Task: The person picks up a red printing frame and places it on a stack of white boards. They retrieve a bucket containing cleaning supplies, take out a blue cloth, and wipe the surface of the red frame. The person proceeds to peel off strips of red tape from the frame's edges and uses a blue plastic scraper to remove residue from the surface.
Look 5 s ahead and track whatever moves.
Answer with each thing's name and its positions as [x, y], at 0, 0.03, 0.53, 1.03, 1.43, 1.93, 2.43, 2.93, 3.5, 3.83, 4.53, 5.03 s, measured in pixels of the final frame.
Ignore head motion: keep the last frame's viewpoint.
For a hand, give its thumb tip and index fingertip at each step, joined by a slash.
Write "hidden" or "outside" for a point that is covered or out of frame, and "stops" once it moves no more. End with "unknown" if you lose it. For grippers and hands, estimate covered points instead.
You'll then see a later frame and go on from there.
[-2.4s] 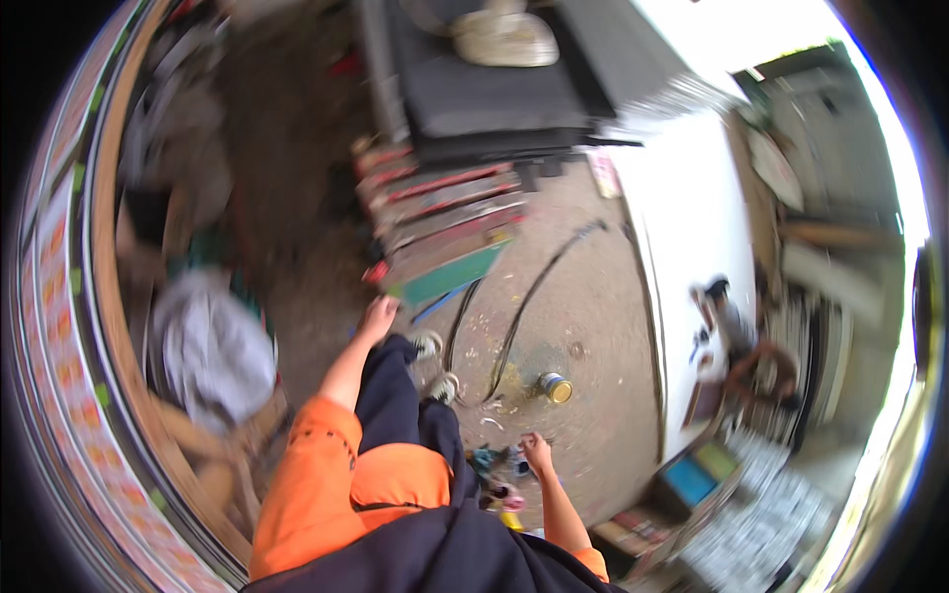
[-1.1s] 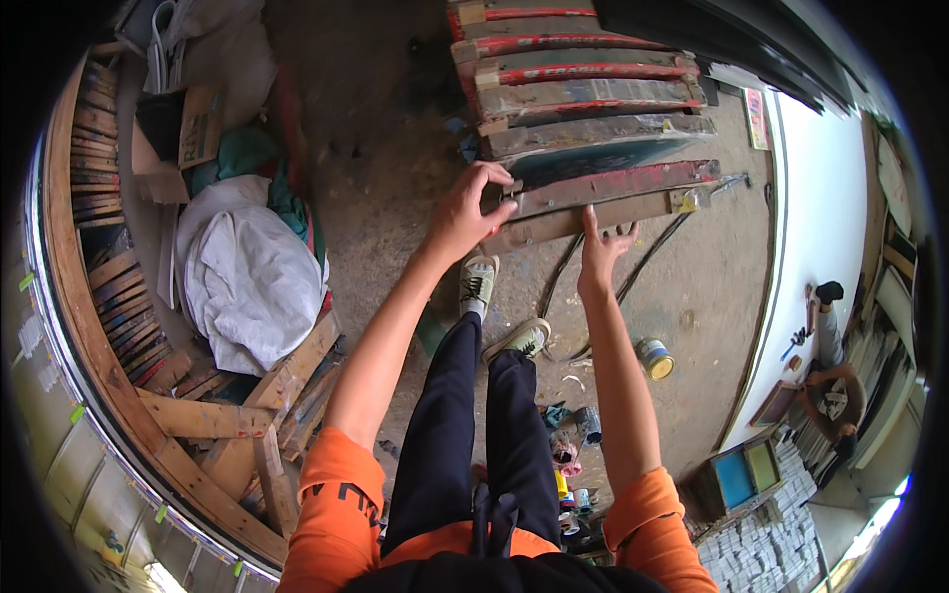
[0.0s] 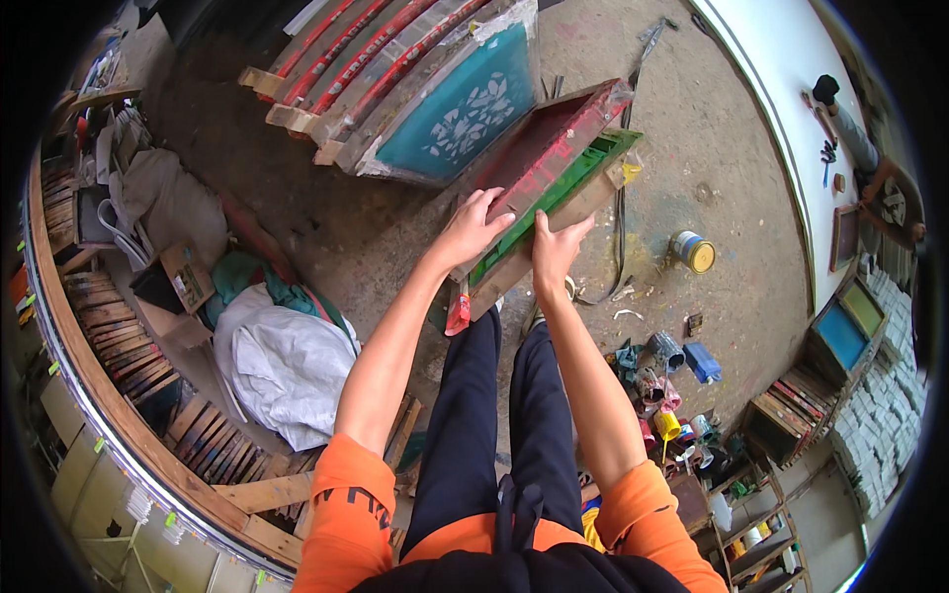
red screen printing frame: [537, 166] [536, 168] [534, 269] [404, 505] [284, 558] [109, 465] [28, 293] hidden hidden hidden hidden hidden
green screen printing frame: [552, 215] [551, 215] [630, 306] [569, 564] outside [97, 550] hidden hidden hidden hidden hidden hidden
left hand: [512, 216]/[500, 189] [512, 220]/[499, 193] [541, 357]/[518, 318] [432, 579]/[386, 513] outside/[302, 586] [119, 506]/[100, 478] unknown
right hand: [542, 213]/[595, 205] [544, 211]/[597, 203] [636, 298]/[681, 244] [599, 513]/[601, 492] [315, 588]/outside unknown

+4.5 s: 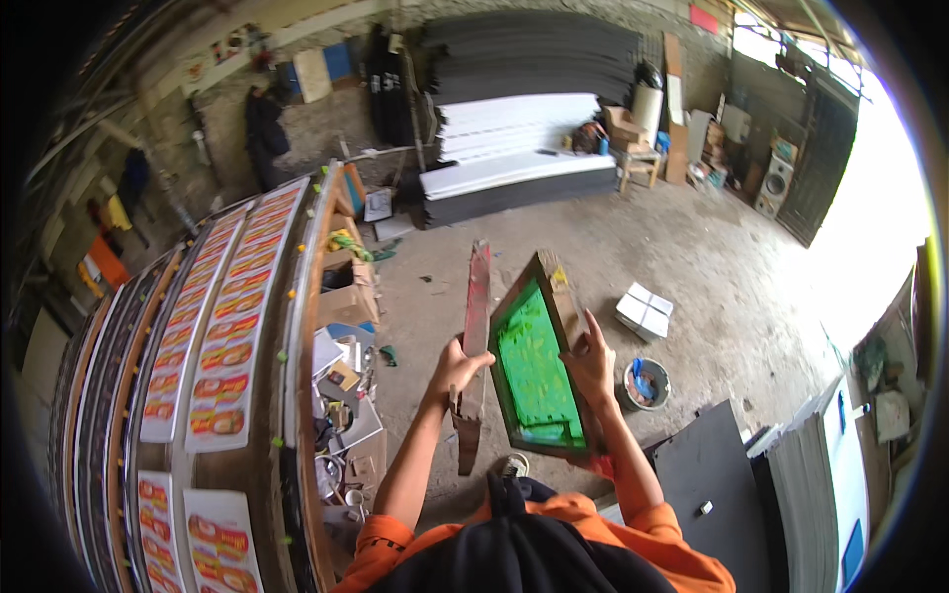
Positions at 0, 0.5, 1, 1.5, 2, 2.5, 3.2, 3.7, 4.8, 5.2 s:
red screen printing frame: [473, 350] [566, 214] [669, 204] [739, 241] [793, 260] [804, 290] [827, 348] [805, 389] [798, 432] [796, 434]
green screen printing frame: [541, 363] [613, 254] [695, 248] [747, 280] [789, 288] [803, 310] [821, 372] [793, 395] [782, 450] [777, 455]
left hand: [491, 359]/[484, 349] [570, 230]/[567, 218] [659, 215]/[665, 208] [732, 241]/[738, 242] [786, 260]/[793, 265] [799, 285]/[803, 294] [824, 333]/[821, 340] [810, 383]/[800, 380] [797, 423]/[792, 422] [794, 425]/[789, 425]
right hand: [566, 357]/[590, 310] [631, 246]/[661, 215] [705, 240]/[733, 226] [755, 266]/[779, 262] [794, 272]/[815, 271] [813, 295]/[829, 298] [822, 352]/[836, 357] [801, 381]/[811, 391] [793, 446]/[796, 458] [784, 441]/[791, 453]

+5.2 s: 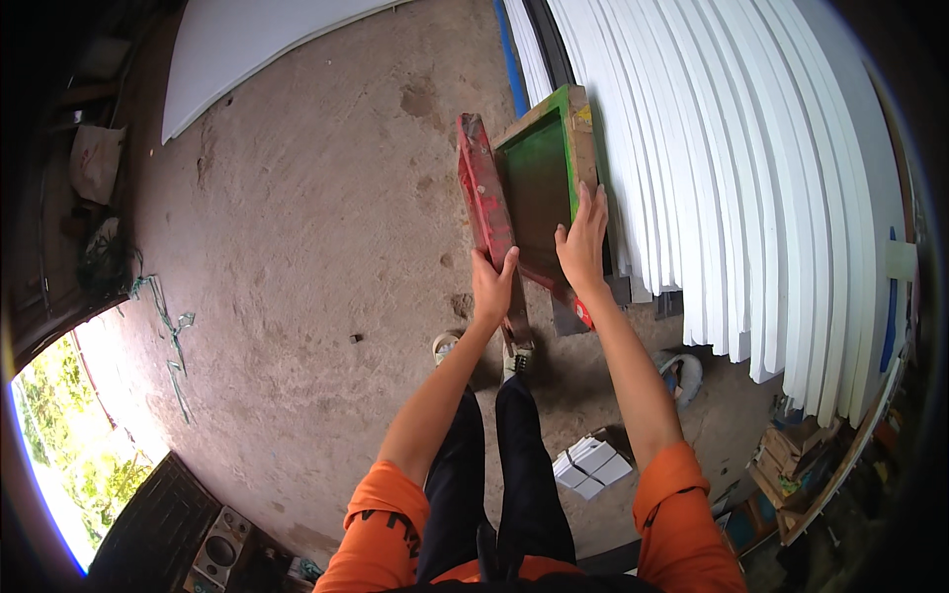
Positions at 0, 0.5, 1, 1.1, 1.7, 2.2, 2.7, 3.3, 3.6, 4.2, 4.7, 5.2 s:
red screen printing frame: [488, 215] [480, 241] [481, 313] [493, 340] [602, 442] [637, 393] [636, 347] [637, 301] stops
left hand: [512, 247]/[493, 250] [485, 279]/[481, 272] [517, 380]/[508, 365] [523, 396]/[510, 378] [532, 462]/[555, 429] [577, 426]/[584, 408] [609, 345]/[607, 337] [615, 297]/[610, 258] [613, 292]/[610, 252] [608, 430]/[584, 412] [756, 455]/[763, 429] unknown
right hand: [566, 224]/[587, 185] [514, 305]/[531, 270] [525, 418]/[541, 376] [545, 442]/[560, 403] [673, 509]/[680, 489] [713, 432]/[709, 420] [705, 376]/[705, 359] [703, 304]/[702, 282] [701, 294]/[702, 273] [728, 417]/[725, 412] [840, 412]/[845, 400] [854, 285]/[887, 258]

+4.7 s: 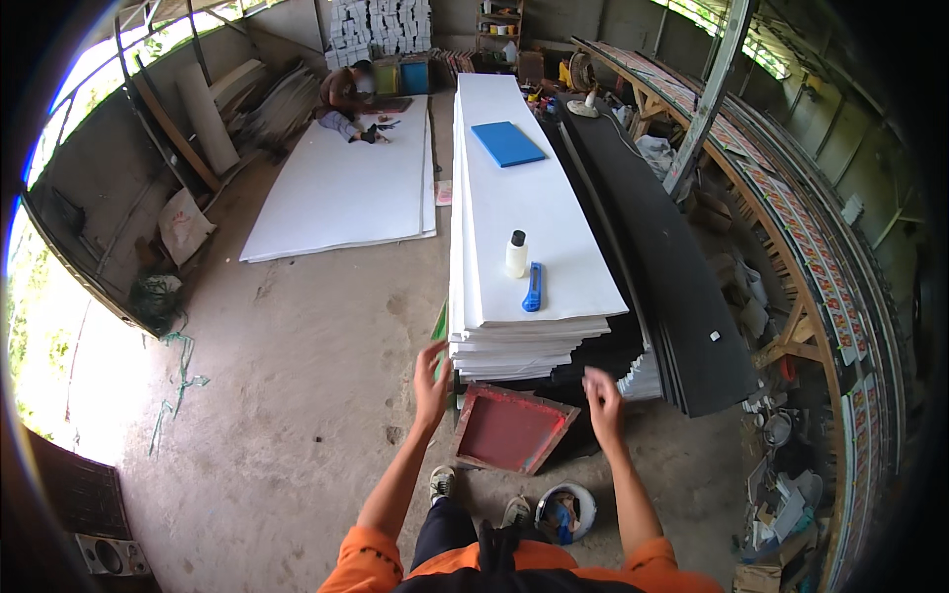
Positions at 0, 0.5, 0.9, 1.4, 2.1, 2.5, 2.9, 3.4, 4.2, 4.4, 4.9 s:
small plastic bottle with black cap: [516, 254] [516, 254] [525, 264] [444, 393] [433, 538] [422, 541] [426, 511] [428, 504] stops
blue utility knife: [532, 288] [532, 288] [545, 299] [535, 402] [516, 517] [477, 528] [455, 497] [444, 491] stops
left hand: [448, 362]/[442, 344] [527, 271]/[509, 224] [525, 277]/[505, 231] [450, 404]/[426, 355] [443, 541]/[430, 532] [428, 543]/[422, 534] [431, 514]/[426, 505] [434, 509]/[433, 493] [526, 507]/[529, 489] [540, 500]/[536, 481] [539, 495]/[533, 484]
right hand: [587, 385]/[586, 375] [529, 304]/[558, 280] [546, 322]/[562, 300] [549, 414]/[538, 406] [526, 522]/[528, 521] [490, 529]/[490, 525] [465, 499]/[464, 494] [458, 483]/[449, 477] [594, 497]/[600, 490] [590, 508]/[604, 500] [587, 511]/[600, 504]

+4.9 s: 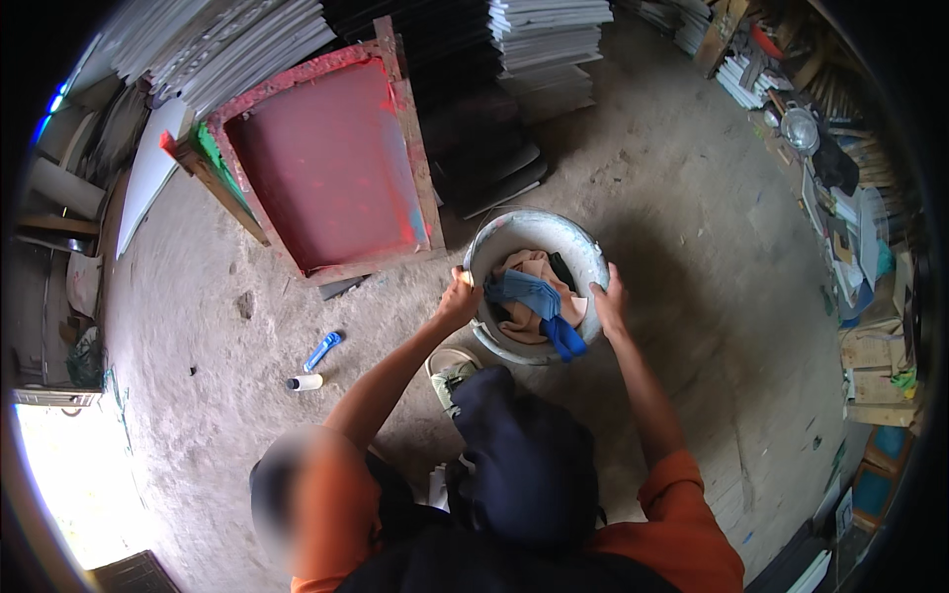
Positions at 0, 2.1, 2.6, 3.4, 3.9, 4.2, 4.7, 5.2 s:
red screen printing frame: [326, 166] [326, 166] [326, 166] [339, 156] [299, 177] [309, 170] [301, 177] [298, 172]
gray plastic bucket: [535, 286] [243, 350] stops
left hand: [477, 282]/[458, 268] [257, 391]/[231, 394] [263, 348]/[259, 332] [285, 212]/[261, 204] [268, 247]/[244, 245] [271, 240]/[246, 235] [276, 253]/[239, 247] [248, 377]/[226, 366]
right hand: [590, 282]/[609, 259] [284, 300]/[282, 290] [378, 224]/[372, 214] [430, 147]/[463, 121] [391, 136]/[417, 102] [396, 137]/[422, 104] [385, 173]/[383, 141] [257, 306]/[248, 306]

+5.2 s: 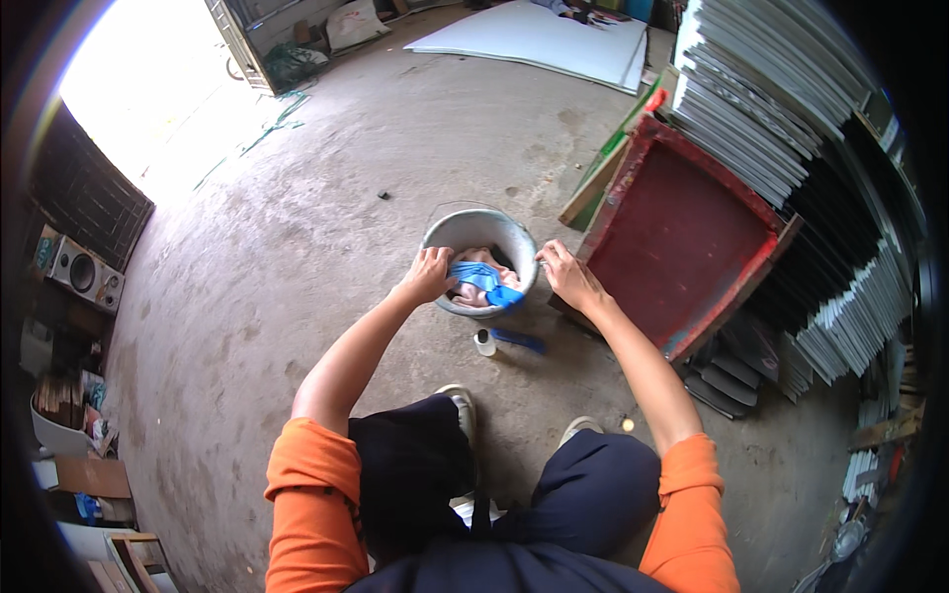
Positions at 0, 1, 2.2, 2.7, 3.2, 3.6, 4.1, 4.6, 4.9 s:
blue cloth: [476, 276] [479, 270] [495, 249] [493, 232] [640, 313] [732, 286] [742, 238] [744, 229] [710, 193]
left hand: [457, 284]/[451, 254] [473, 277]/[468, 260] [488, 231]/[485, 229] [477, 216]/[481, 221] [584, 248]/[577, 247] [603, 223]/[595, 207] [616, 187]/[598, 167] [618, 189]/[600, 168] [607, 186]/[598, 171]
right hand: [549, 270]/[543, 259] [490, 278]/[491, 252] [531, 264]/[538, 255] [492, 256]/[507, 231] [654, 300]/[647, 290] [742, 289]/[746, 285] [726, 234]/[752, 236] [723, 228]/[747, 227] [685, 210]/[703, 191]

